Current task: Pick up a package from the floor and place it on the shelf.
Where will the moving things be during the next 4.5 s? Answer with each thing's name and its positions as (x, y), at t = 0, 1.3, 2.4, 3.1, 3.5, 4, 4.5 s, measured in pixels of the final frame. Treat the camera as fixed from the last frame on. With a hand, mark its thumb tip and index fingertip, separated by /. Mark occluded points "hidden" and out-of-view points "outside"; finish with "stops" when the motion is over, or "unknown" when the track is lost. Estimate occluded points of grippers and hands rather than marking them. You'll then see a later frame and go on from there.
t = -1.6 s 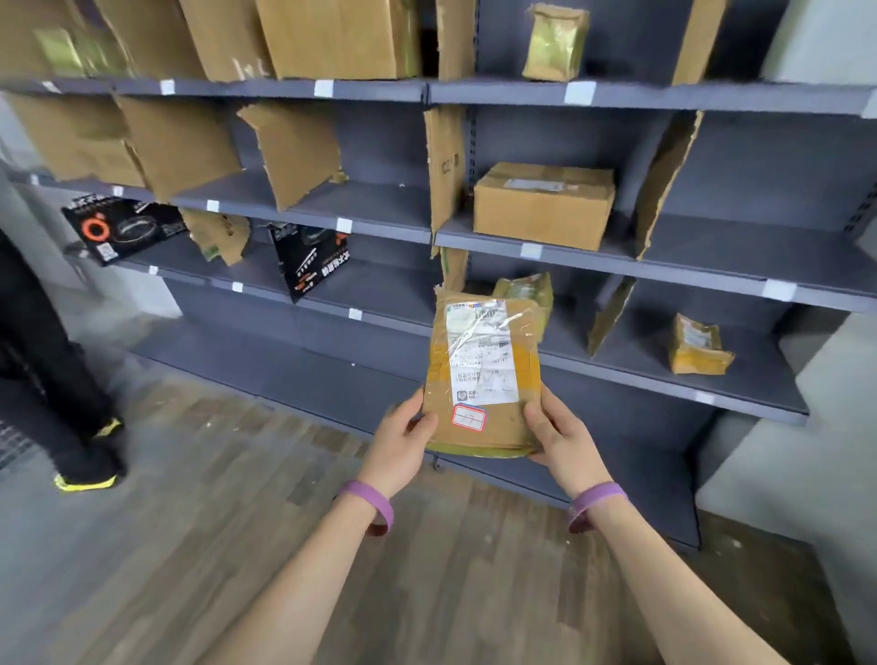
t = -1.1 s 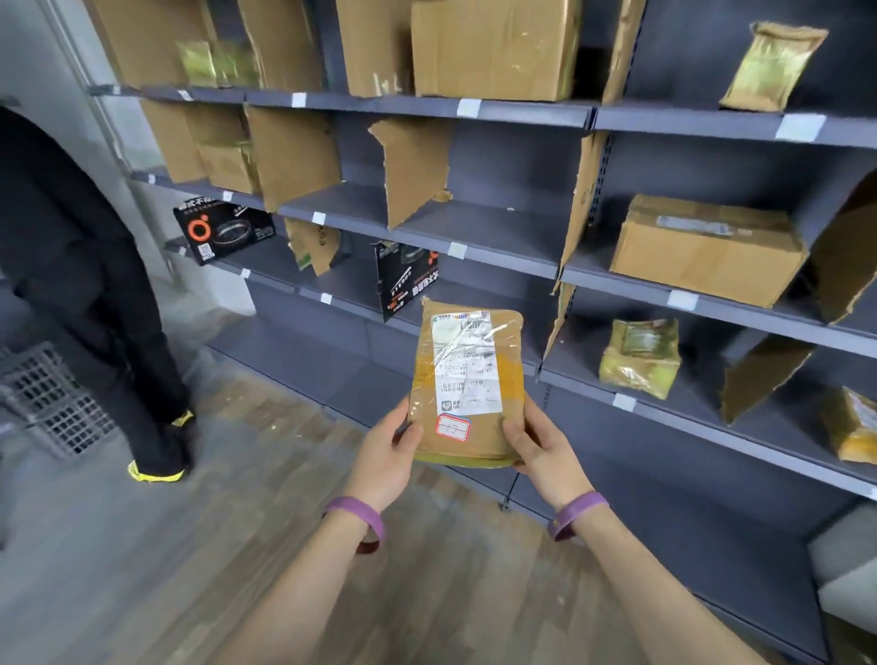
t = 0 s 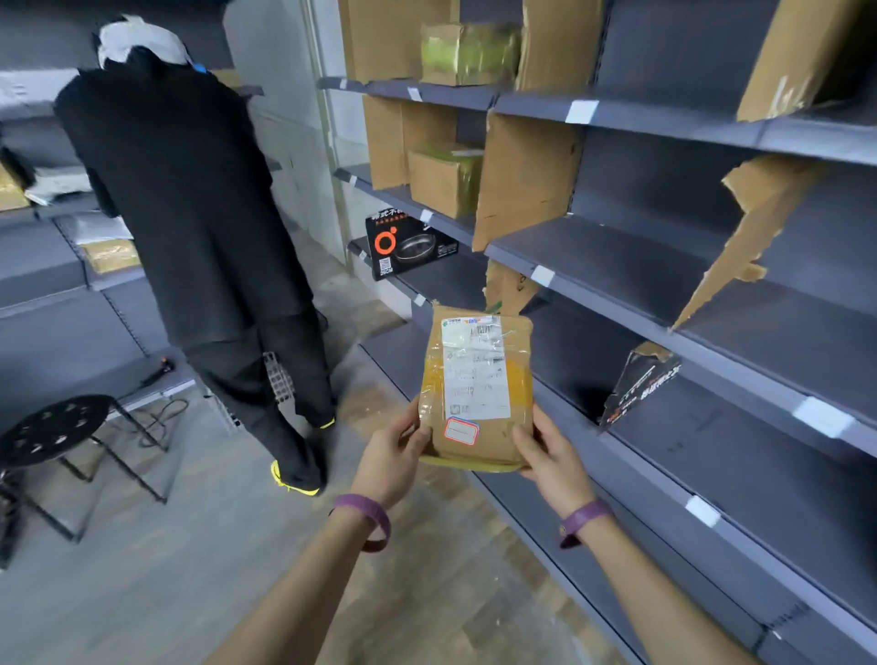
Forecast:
wide cardboard parcel with yellow tape: (476, 388) (379, 241) (412, 248) (415, 248) (423, 245) stops
left hand: (425, 426)/(439, 394) (362, 275)/(370, 261) (410, 288)/(419, 287) (411, 286)/(416, 288) (419, 273)/(426, 271) (408, 281)/(420, 269) (416, 277)/(430, 263)
right hand: (511, 425)/(510, 396) (409, 291)/(415, 279) (436, 308)/(441, 304) (434, 296)/(443, 297) (439, 279)/(450, 278) (426, 301)/(436, 286) (434, 295)/(446, 282)

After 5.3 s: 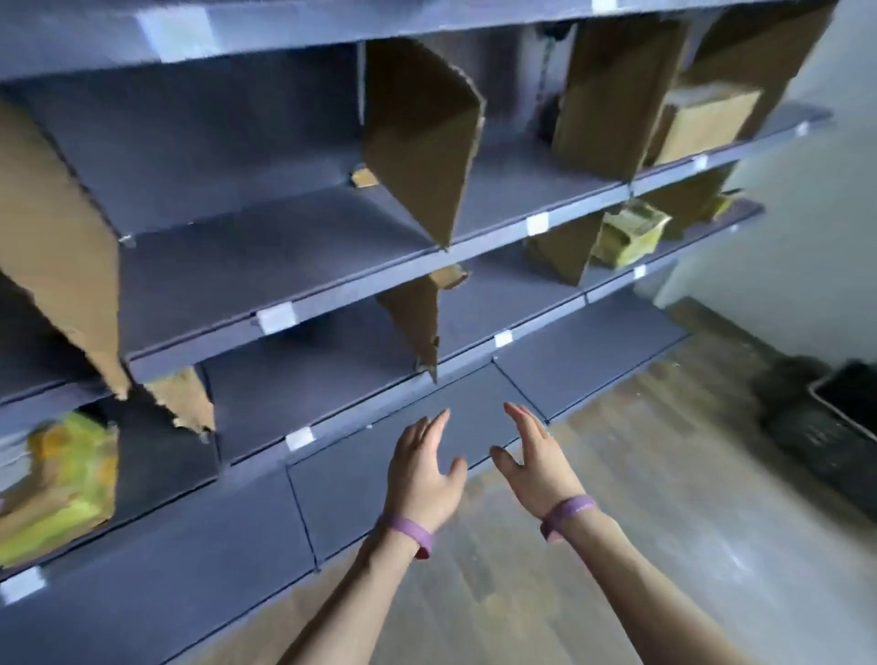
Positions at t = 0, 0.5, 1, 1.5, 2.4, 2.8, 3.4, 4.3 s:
narrow cardboard parcel with barcode label: hidden hidden (847, 425) (847, 425) (847, 425) (847, 425) (850, 421) outside
left hand: (461, 453)/(446, 407) (853, 498)/(840, 434) outside outside outside outside (863, 412)/(853, 410) outside
right hand: (492, 449)/(505, 404) outside outside outside outside outside (874, 426)/outside outside

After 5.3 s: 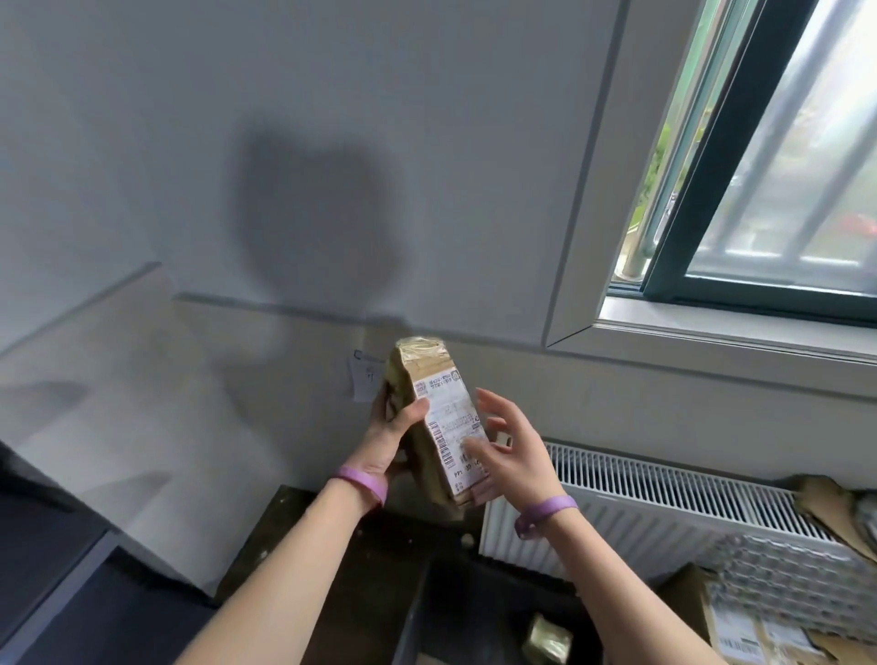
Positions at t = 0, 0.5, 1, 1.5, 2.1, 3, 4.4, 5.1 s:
narrow cardboard parcel with barcode label: (438, 425) (421, 380) (455, 399) (444, 436) (441, 386) (432, 405) hidden hidden
left hand: (434, 400)/(418, 377) (396, 366)/(378, 363) (394, 383)/(329, 353) (431, 404)/(440, 412) (421, 369)/(431, 356) (409, 391)/(405, 363) unknown
right hand: (466, 440)/(473, 395) (458, 445)/(482, 391) (487, 431)/(505, 372) (481, 398)/(474, 345) (463, 371)/(460, 345) (451, 387)/(439, 361) unknown

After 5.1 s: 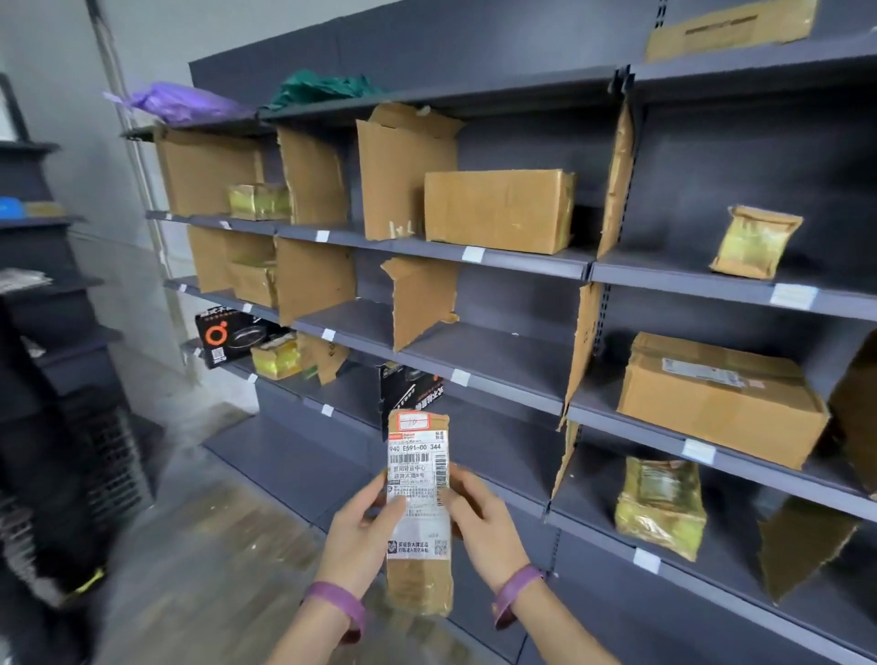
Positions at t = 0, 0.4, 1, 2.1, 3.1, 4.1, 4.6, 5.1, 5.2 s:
narrow cardboard parcel with barcode label: (418, 511) (345, 435) (301, 395) (232, 361) (286, 400) (297, 427) (323, 379) (339, 384) (338, 382)
left hand: (402, 502)/(406, 474) (330, 432)/(332, 409) (289, 396)/(291, 375) (223, 360)/(231, 351) (287, 395)/(292, 394) (298, 421)/(301, 423) (317, 377)/(323, 378) (334, 382)/(342, 378) (330, 384)/(339, 378)
right hand: (438, 492)/(431, 467) (357, 423)/(350, 409) (313, 386)/(305, 379) (245, 360)/(243, 354) (298, 405)/(298, 396) (311, 428)/(310, 433) (328, 383)/(332, 382) (339, 386)/(355, 383) (336, 385)/(355, 381)

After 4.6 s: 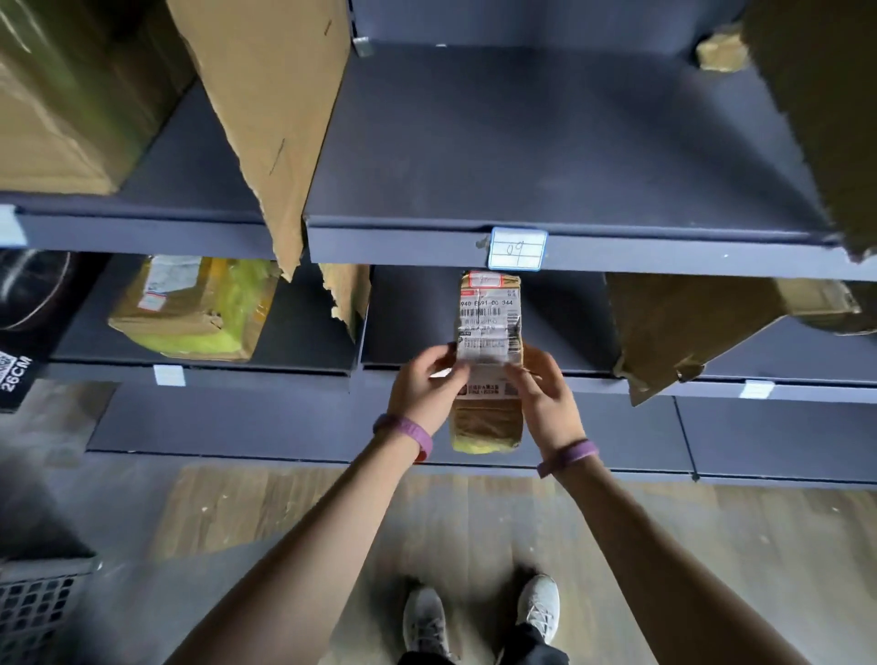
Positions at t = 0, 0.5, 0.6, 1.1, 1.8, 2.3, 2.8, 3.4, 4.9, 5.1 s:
narrow cardboard parcel with barcode label: (488, 361) (493, 337) (495, 337) (497, 333) (498, 318) (506, 310) (506, 310) hidden hidden hidden
left hand: (472, 364)/(466, 349) (480, 340)/(470, 311) (480, 352)/(469, 319) (488, 395)/(487, 352) (481, 354)/(483, 303) (630, 412)/(639, 354) outside unknown
right hand: (507, 366)/(505, 353) (504, 345)/(517, 316) (504, 349)/(523, 314) (510, 387)/(508, 339) (516, 359)/(505, 299) (630, 428)/(645, 362) outside unknown

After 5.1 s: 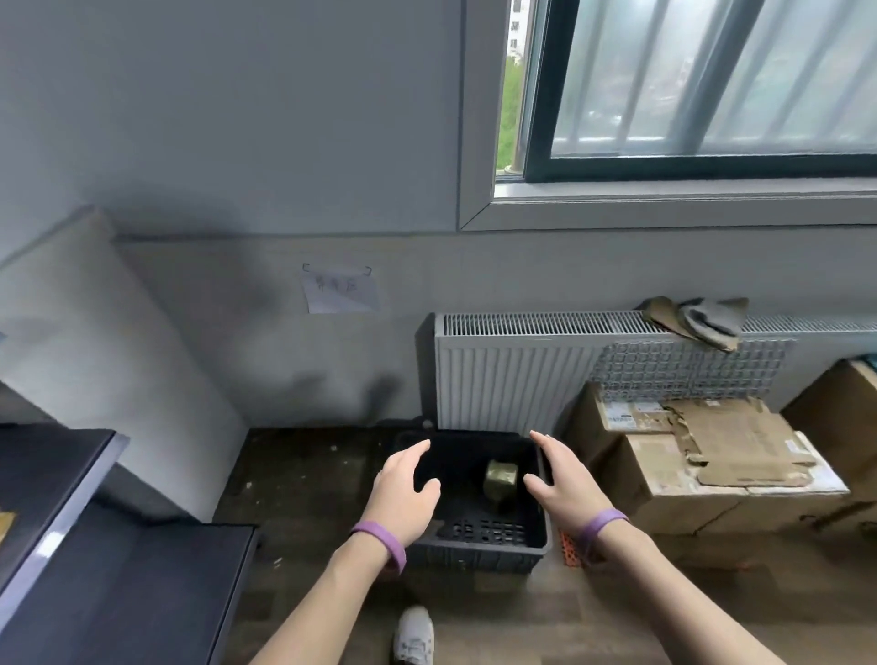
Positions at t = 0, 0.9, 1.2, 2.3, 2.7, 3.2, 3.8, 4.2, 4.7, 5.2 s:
small parcel wrapped in greenish tape: (500, 480) (500, 480) (500, 480) (505, 456) (494, 407) (489, 342) (488, 288) (461, 286) (357, 304) (261, 313)
left hand: (434, 475)/(430, 436) (467, 432)/(463, 419) (487, 467)/(482, 456) (499, 452)/(500, 436) (491, 397)/(476, 383) (476, 359)/(459, 335) (471, 277)/(456, 263) (442, 279)/(426, 259) (332, 297)/(318, 279) (235, 312)/(205, 297)
right hand: (526, 475)/(530, 431) (511, 447)/(514, 434) (522, 473)/(522, 461) (514, 451)/(525, 444) (509, 397)/(509, 380) (509, 344)/(516, 324) (500, 273)/(513, 251) (476, 273)/(483, 251) (372, 295)/(375, 272) (286, 291)/(276, 267)

